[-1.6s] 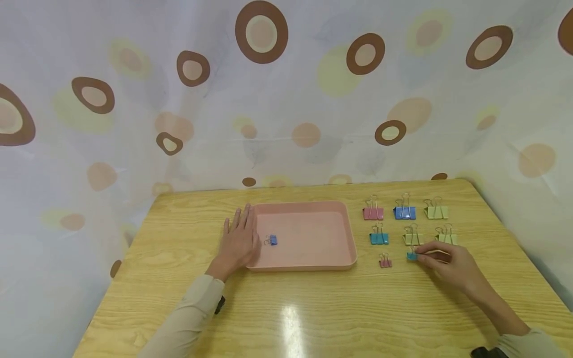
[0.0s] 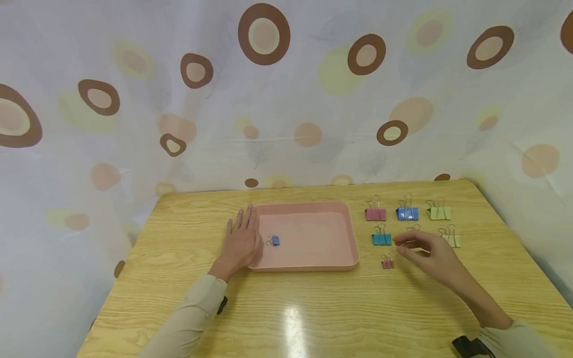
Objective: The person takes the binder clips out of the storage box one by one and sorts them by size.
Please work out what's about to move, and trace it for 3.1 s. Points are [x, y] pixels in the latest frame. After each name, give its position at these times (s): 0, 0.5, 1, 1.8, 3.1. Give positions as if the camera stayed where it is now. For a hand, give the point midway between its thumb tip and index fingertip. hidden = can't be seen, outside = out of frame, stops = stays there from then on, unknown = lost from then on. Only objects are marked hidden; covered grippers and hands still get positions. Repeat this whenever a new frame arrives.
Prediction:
right hand: [398, 242] [371, 241] [334, 238] [298, 233] [285, 242]

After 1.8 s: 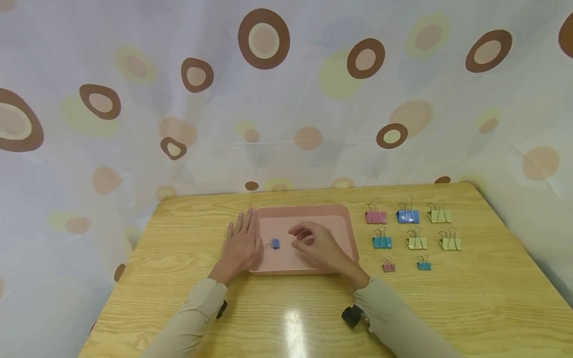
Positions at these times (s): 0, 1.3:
right hand: [298, 236] [286, 245]

